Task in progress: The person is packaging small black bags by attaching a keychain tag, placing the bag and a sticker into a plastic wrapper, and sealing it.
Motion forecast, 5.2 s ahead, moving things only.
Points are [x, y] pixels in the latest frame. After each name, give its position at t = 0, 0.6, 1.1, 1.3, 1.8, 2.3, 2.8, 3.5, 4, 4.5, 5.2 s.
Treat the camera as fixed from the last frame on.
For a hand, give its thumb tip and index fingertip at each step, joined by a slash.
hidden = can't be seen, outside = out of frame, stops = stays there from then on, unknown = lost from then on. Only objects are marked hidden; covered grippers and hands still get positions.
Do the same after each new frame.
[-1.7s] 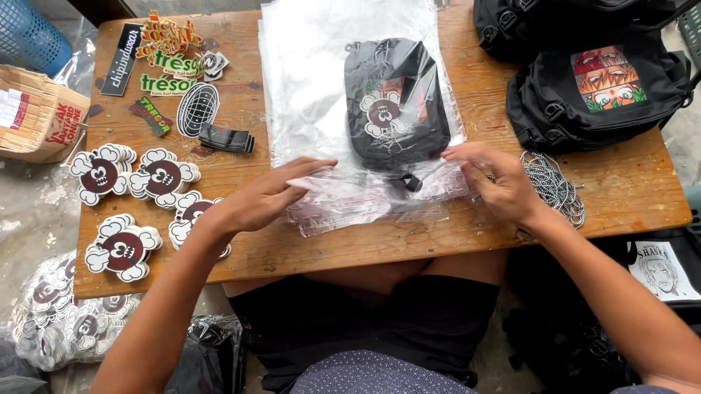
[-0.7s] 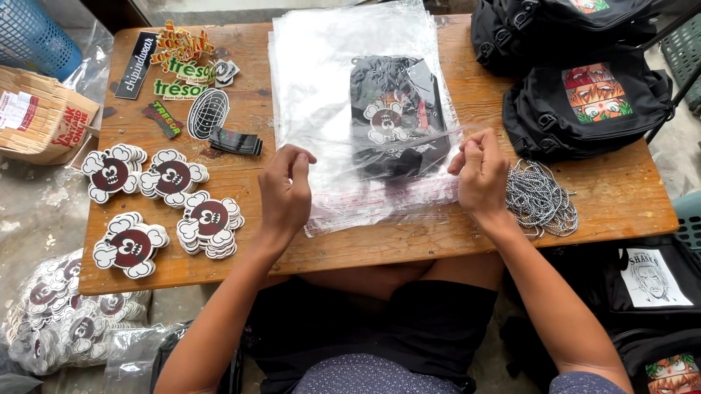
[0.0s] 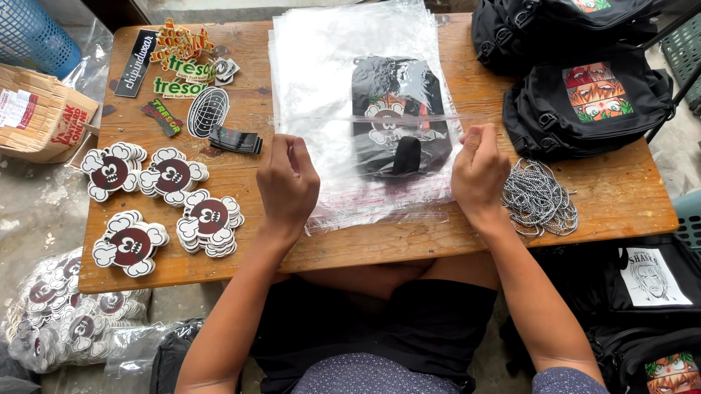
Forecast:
black bag in clear plastic wrapper: [396, 118] [394, 118] [394, 117] [393, 118] [393, 115] [391, 103] [379, 221] outside outside outside outside
left hand: [294, 139]/[301, 153] [289, 138]/[294, 147] [298, 148]/[292, 152] [296, 134]/[278, 121] [345, 181]/[373, 140] [368, 118]/[343, 54] [293, 213]/[281, 175] outside outside outside [136, 392]/[117, 384]
right hand: [480, 126]/[466, 145] [458, 128]/[459, 137] [448, 132]/[455, 143] [448, 132]/[455, 143] [449, 128]/[463, 120] [426, 123]/[428, 97] [468, 220]/[444, 195] outside [152, 360]/[151, 338] [148, 382]/[128, 353] [210, 351]/[200, 333]

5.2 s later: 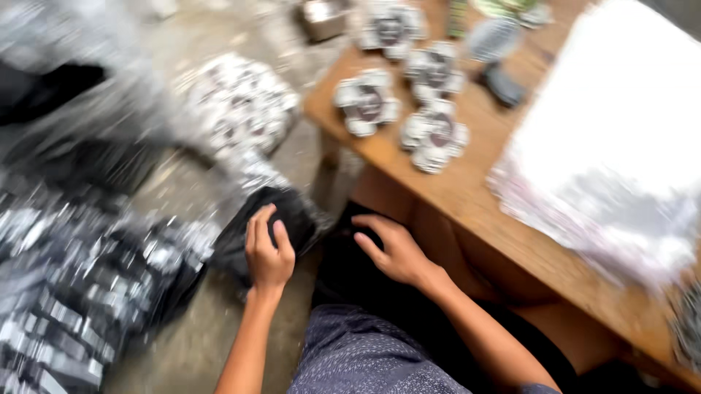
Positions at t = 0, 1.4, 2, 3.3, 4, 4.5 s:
black bag with white Shanks print: hidden outside outside [694, 170] [699, 179] outside
left hand: [280, 220]/[271, 202] [641, 218]/[634, 212] outside [651, 197]/[692, 181] [650, 202]/[678, 190] outside
right hand: [359, 236]/[354, 215] outside outside outside outside outside

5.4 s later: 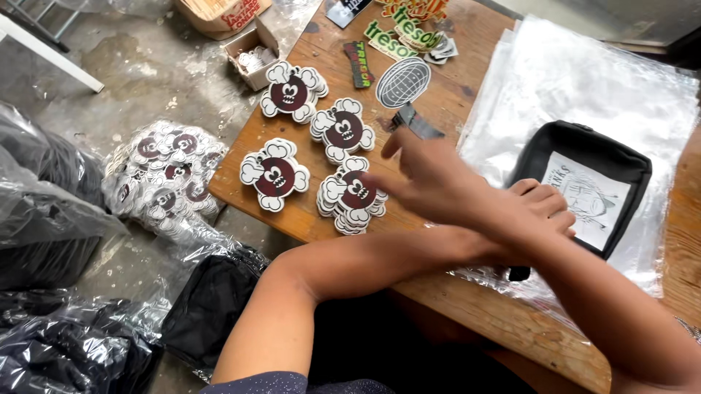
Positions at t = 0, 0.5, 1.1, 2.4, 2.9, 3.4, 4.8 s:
black bag with white Shanks print: [580, 195] [576, 196] hidden [615, 196] [615, 196] [615, 196] [599, 198]
skull and crossbones tag: [356, 189] [355, 184] [577, 168] [596, 218] [594, 220] [592, 219] [635, 235]
silver ball chain: hidden [475, 191] hidden [619, 211] [615, 221] [619, 221] [636, 223]
left hand: [566, 255]/[559, 233] [568, 226]/[556, 223] [561, 190]/[552, 200] [602, 217]/[607, 218] [596, 225]/[613, 218] [592, 220]/[615, 217] [545, 231]/[542, 213]
right hand: [370, 169]/[386, 152] [355, 196]/[381, 174] [612, 160]/[607, 174] [618, 223]/[630, 219] [613, 225]/[622, 226] [618, 224]/[625, 219] [646, 220]/[643, 217]

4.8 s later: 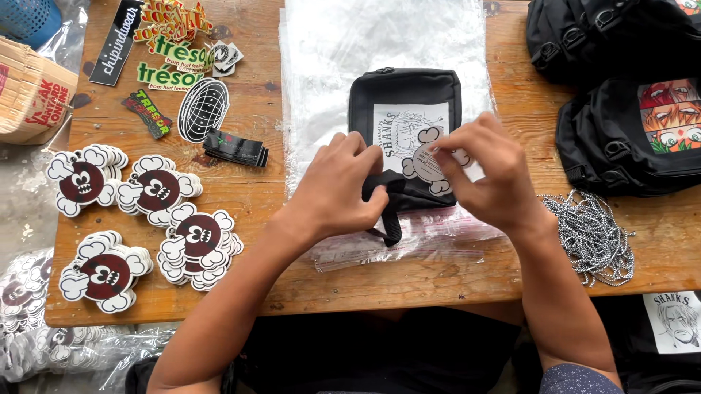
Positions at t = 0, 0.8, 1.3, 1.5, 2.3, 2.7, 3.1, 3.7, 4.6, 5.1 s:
skull and crossbones tag: [435, 161] [420, 157] [425, 166] [426, 176] [414, 192] [417, 191] [415, 191] [408, 189] stops
silver ball chain: [432, 150] [422, 166] [420, 160] [424, 168] [413, 169] [429, 149] [417, 155] [398, 157] [399, 165] [400, 170]
left hand: [381, 190]/[373, 174] [399, 176]/[415, 159] [391, 160]/[397, 157] [389, 155]/[396, 154] [394, 152]/[394, 145] [399, 153]/[395, 144] [394, 148]/[394, 141] [396, 153]/[397, 146] [397, 149]/[398, 144] [387, 150]/[399, 140]
right hand: [438, 142]/[432, 142] [418, 162]/[415, 171] [435, 157]/[428, 153] [464, 157]/[451, 160] [437, 175]/[439, 156] [444, 134]/[441, 123] [415, 125]/[410, 117] [401, 148]/[398, 136] [406, 155]/[400, 150] [417, 147]/[411, 154]

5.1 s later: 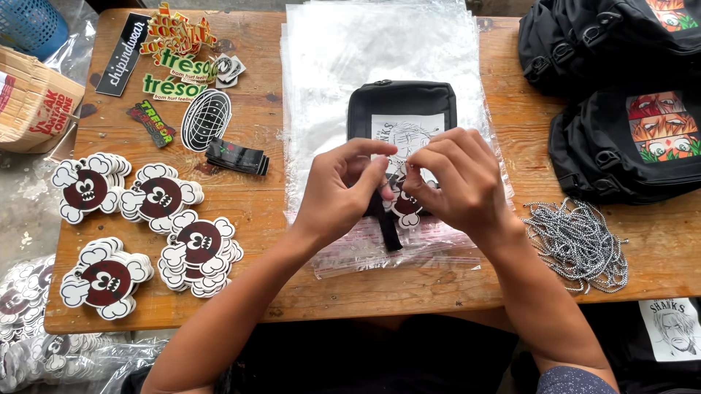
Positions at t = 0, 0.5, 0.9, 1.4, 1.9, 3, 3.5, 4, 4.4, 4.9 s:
silver ball chain: [398, 177] [395, 174] [391, 177] [395, 173] [393, 170] [390, 172] [396, 164] [397, 161] [396, 166] [392, 167]
left hand: [385, 158]/[397, 149] [390, 166]/[400, 163] [382, 165]/[382, 172] [390, 165]/[395, 163] [389, 162]/[394, 163] [386, 161]/[391, 162] [390, 158]/[394, 158] [389, 159]/[392, 155] [384, 165]/[383, 168] [375, 168]/[379, 171]
right hand: [414, 155]/[408, 162] [401, 161]/[401, 166] [398, 169]/[399, 170] [398, 171]/[393, 174] [403, 158]/[397, 167] [396, 158]/[397, 158] [407, 153]/[405, 149] [410, 150]/[410, 149] [408, 153]/[405, 158] [406, 153]/[405, 160]

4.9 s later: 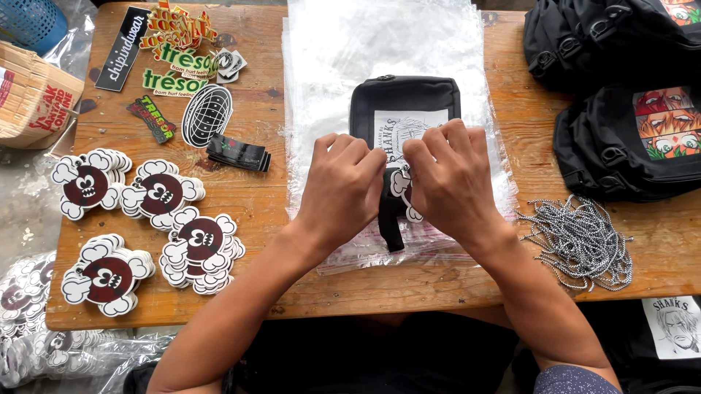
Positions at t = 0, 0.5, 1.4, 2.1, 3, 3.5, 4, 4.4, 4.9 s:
black bag with white Shanks print: [405, 142] [405, 142] [402, 147] [406, 146] [426, 127] [519, 212] [507, 236] [471, 280] [469, 207]
skull and crossbones tag: [407, 192] [409, 188] [435, 163] [401, 141] [412, 138] [511, 220] [501, 231] [484, 275] [465, 198]
silver ball chain: [395, 164] [397, 164] [401, 181] [399, 179] [454, 202] [550, 290] [548, 277] [537, 344] [496, 248]
clear plastic wrapper: [392, 126] [392, 126] [392, 126] [392, 126] [392, 126] [392, 126] [390, 140] [402, 141] [421, 153]
left hand: [378, 165]/[383, 168] [372, 171]/[381, 167] [385, 177]/[363, 124] [352, 131]/[350, 112] [402, 143]/[396, 143] [419, 189]/[401, 217] [374, 208]/[371, 202] [398, 162]/[389, 167] [427, 201]/[432, 205]
right hand: [410, 149]/[408, 157] [419, 148]/[411, 151] [440, 145]/[422, 118] [442, 128]/[472, 120] [532, 193]/[482, 162] [544, 241]/[549, 213] [528, 242]/[548, 231] [533, 293]/[514, 253] [492, 219]/[495, 211]

